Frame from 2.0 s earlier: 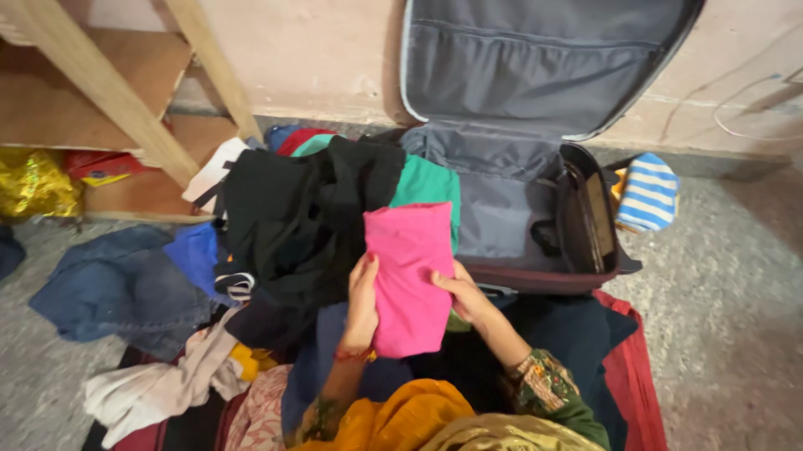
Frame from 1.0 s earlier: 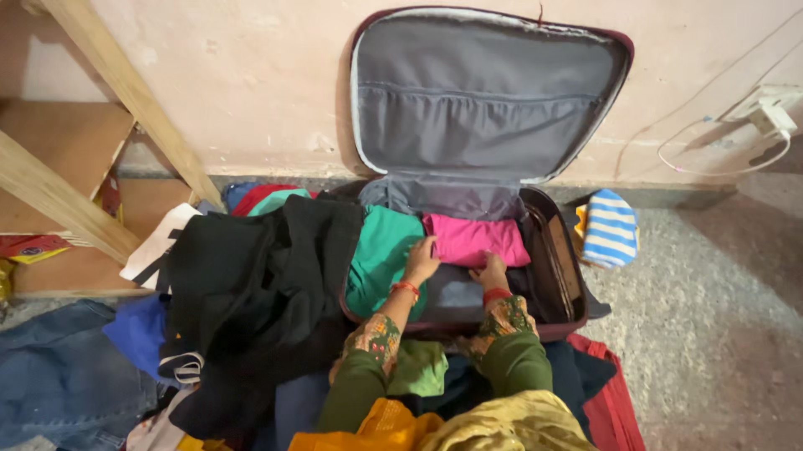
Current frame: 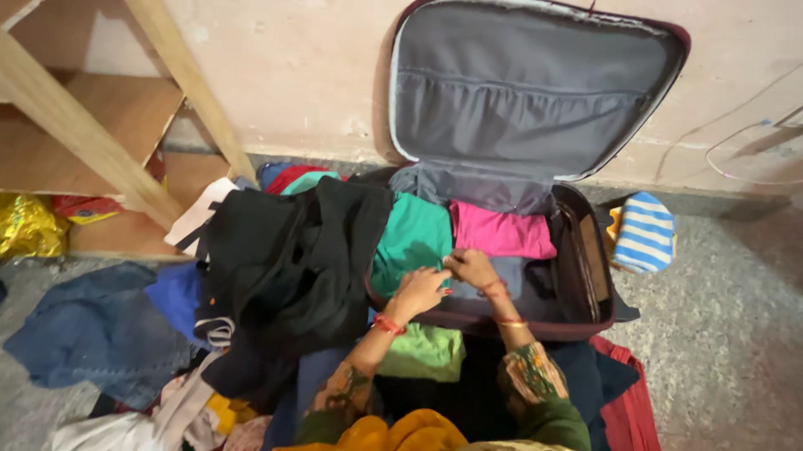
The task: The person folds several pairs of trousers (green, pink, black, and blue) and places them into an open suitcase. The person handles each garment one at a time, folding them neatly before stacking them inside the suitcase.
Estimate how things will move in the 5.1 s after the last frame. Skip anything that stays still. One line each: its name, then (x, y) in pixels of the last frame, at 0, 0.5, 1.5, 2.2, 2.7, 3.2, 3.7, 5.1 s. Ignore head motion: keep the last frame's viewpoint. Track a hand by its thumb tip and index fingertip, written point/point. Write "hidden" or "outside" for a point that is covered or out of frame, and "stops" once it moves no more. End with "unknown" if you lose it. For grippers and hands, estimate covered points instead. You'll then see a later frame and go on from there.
black trousers: (295, 257) (295, 257) (300, 256) (368, 286) (367, 284) (371, 286) (484, 293) (481, 292)
left hand: (449, 289)/(449, 275) (429, 290)/(426, 273) (354, 258)/(332, 249) (467, 387)/(465, 351) (383, 291)/(374, 270) (364, 253)/(344, 234) (419, 225)/(393, 203) (321, 278)/(311, 268)
right hand: (445, 259)/(449, 266) (450, 288)/(448, 284) (451, 286)/(453, 287) (474, 308)/(470, 289) (473, 309)/(473, 288) (473, 309)/(475, 291) (652, 371)/(690, 346) (397, 284)/(402, 249)

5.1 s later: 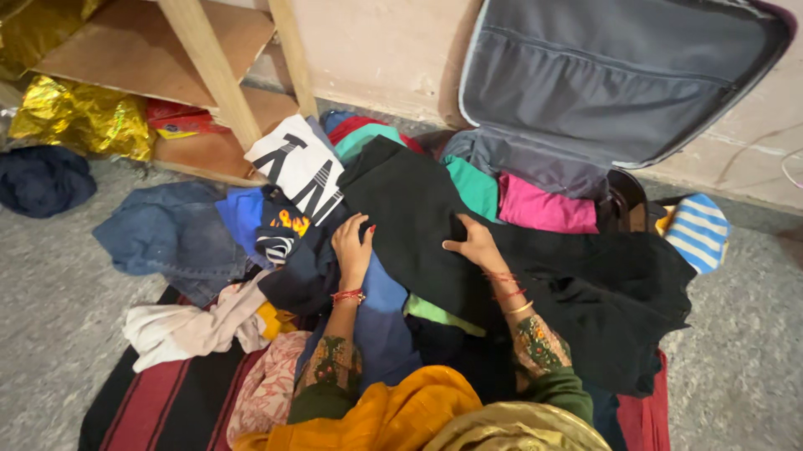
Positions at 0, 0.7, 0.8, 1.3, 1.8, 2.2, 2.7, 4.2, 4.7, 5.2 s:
black trousers: (521, 269) (527, 289) (528, 289) (526, 284) (523, 277) (510, 266) (502, 275) (493, 287) stops
left hand: (372, 229)/(365, 217) (301, 287)/(291, 279) (296, 284)/(278, 273) (357, 193)/(346, 181) (358, 157)/(338, 156) (289, 129)/(276, 130) (309, 210)/(290, 198) (405, 264)/(402, 263) (407, 298)/(404, 293) (386, 291)/(379, 269)
right hand: (444, 244)/(454, 213) (390, 359)/(348, 336) (394, 366)/(362, 344) (498, 249)/(503, 241) (500, 252)/(504, 250) (529, 277)/(532, 271) (509, 312)/(508, 300) (598, 354)/(635, 343) (635, 385)/(648, 383) (654, 414)/(699, 405)

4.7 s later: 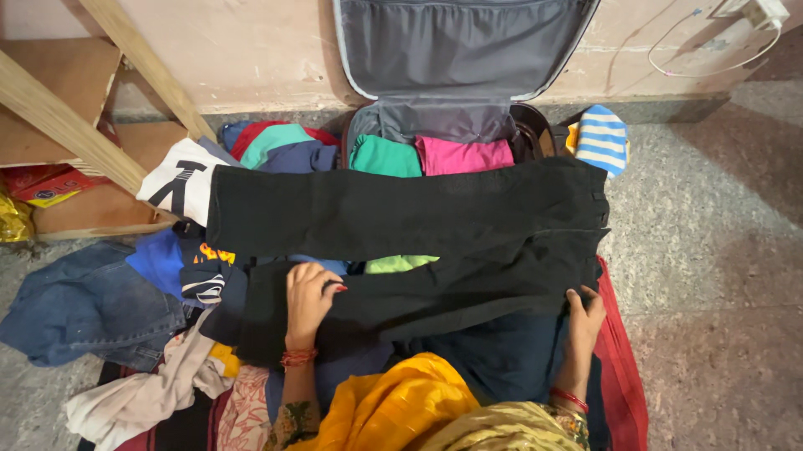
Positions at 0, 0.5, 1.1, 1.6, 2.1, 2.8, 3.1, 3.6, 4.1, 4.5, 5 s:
black trousers: (427, 244) (423, 245) (420, 244) (418, 247) (394, 205) (413, 213) (410, 215) (410, 221) (414, 224) stops
left hand: (342, 286)/(337, 282) (320, 286)/(305, 267) (278, 342)/(291, 309) (176, 333)/(182, 313) (183, 170)/(174, 160) (243, 211)/(227, 189) (281, 244)/(271, 235) (256, 243)/(238, 253) (274, 228)/(249, 239) (278, 227)/(241, 238) (254, 241)/(223, 252)
right hand: (571, 290)/(582, 285) (590, 310)/(622, 289) (603, 296)/(609, 283) (652, 283)/(663, 270) (561, 151)/(564, 141) (523, 193)/(525, 184) (522, 202)/(523, 194) (566, 204)/(582, 198) (608, 217)/(589, 204) (604, 229)/(621, 213) (613, 232)/(652, 217)

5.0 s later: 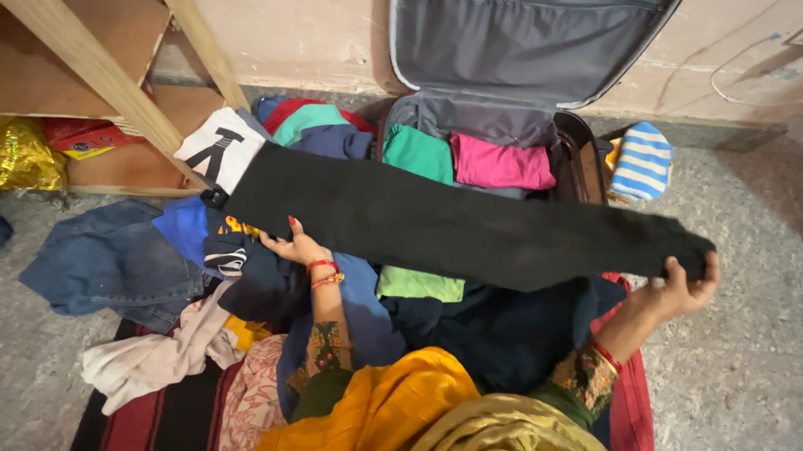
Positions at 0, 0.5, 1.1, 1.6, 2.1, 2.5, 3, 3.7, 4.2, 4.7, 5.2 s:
black trousers: (458, 229) (448, 231) (446, 229) (451, 229) (450, 237) (477, 243) (500, 246) (504, 246) (459, 247) stops
left hand: (292, 218)/(262, 225) (297, 222)/(268, 225) (293, 212)/(271, 219) (284, 208)/(279, 207) (263, 209)/(282, 195) (359, 203)/(345, 170) (430, 273)/(450, 233) (380, 213)/(369, 209) (312, 227)/(305, 214) (342, 239)/(323, 215) (426, 247)/(417, 212)
right hand: (663, 262)/(708, 252) (582, 269)/(602, 255) (471, 276)/(460, 268) (466, 278)/(459, 273) (448, 257)/(446, 226) (449, 257)/(447, 228) (482, 244)/(481, 232) (476, 250)/(481, 234) (441, 276)/(440, 246) (525, 239)/(539, 222) (590, 246)/(610, 249)

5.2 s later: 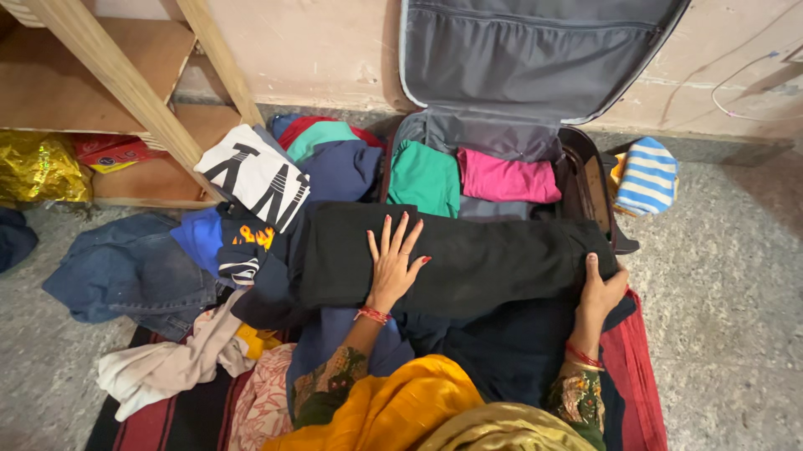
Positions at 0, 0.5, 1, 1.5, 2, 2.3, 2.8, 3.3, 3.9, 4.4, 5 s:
black trousers: (458, 261) (459, 261) (434, 256) (407, 252) (404, 250) (402, 252) (409, 253) (408, 258) (432, 268) (441, 276) (442, 277)
left hand: (428, 257)/(419, 222) (427, 255)/(412, 218) (427, 253)/(417, 219) (424, 258)/(417, 226) (419, 251)/(398, 217) (388, 242)/(359, 217) (320, 248)/(299, 246) (330, 258)/(320, 234) (490, 289)/(473, 247) (492, 304)/(474, 252) (470, 306)/(473, 260)
right hand: (591, 255)/(612, 258) (602, 263)/(601, 250) (535, 261)/(554, 200) (418, 278)/(446, 228) (445, 261)/(458, 233) (487, 247)/(515, 232) (486, 254)/(513, 240) (491, 245)/(505, 244) (474, 259)/(472, 244) (492, 258)/(483, 256) (467, 291)/(467, 268)

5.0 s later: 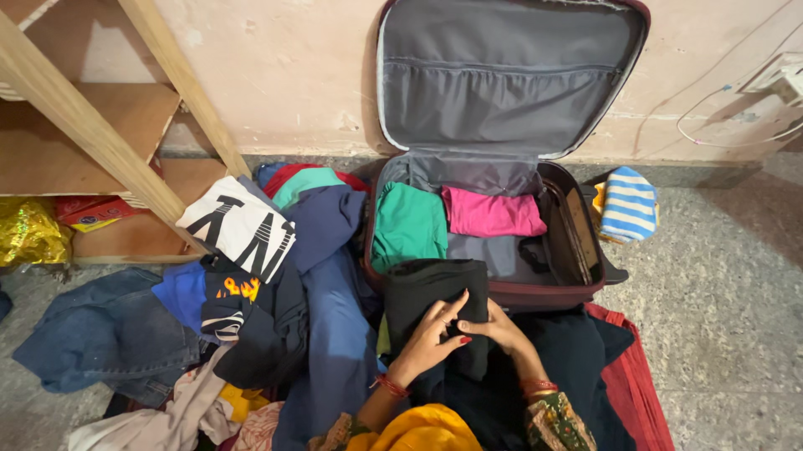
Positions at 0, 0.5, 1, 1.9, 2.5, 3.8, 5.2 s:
black trousers: (435, 313) (467, 290) (542, 204) (503, 257) stops
left hand: (465, 342)/(465, 294) (434, 304)/(437, 279) (480, 230)/(485, 218) (485, 234)/(463, 223) (487, 235)/(457, 214) (480, 251)/(483, 218) (476, 252)/(478, 221)
right hand: (461, 325)/(460, 301) (499, 290)/(501, 287) (557, 212)/(572, 199) (504, 280)/(496, 275) (518, 224)/(544, 222) (523, 199)/(538, 190) (574, 266)/(581, 265)

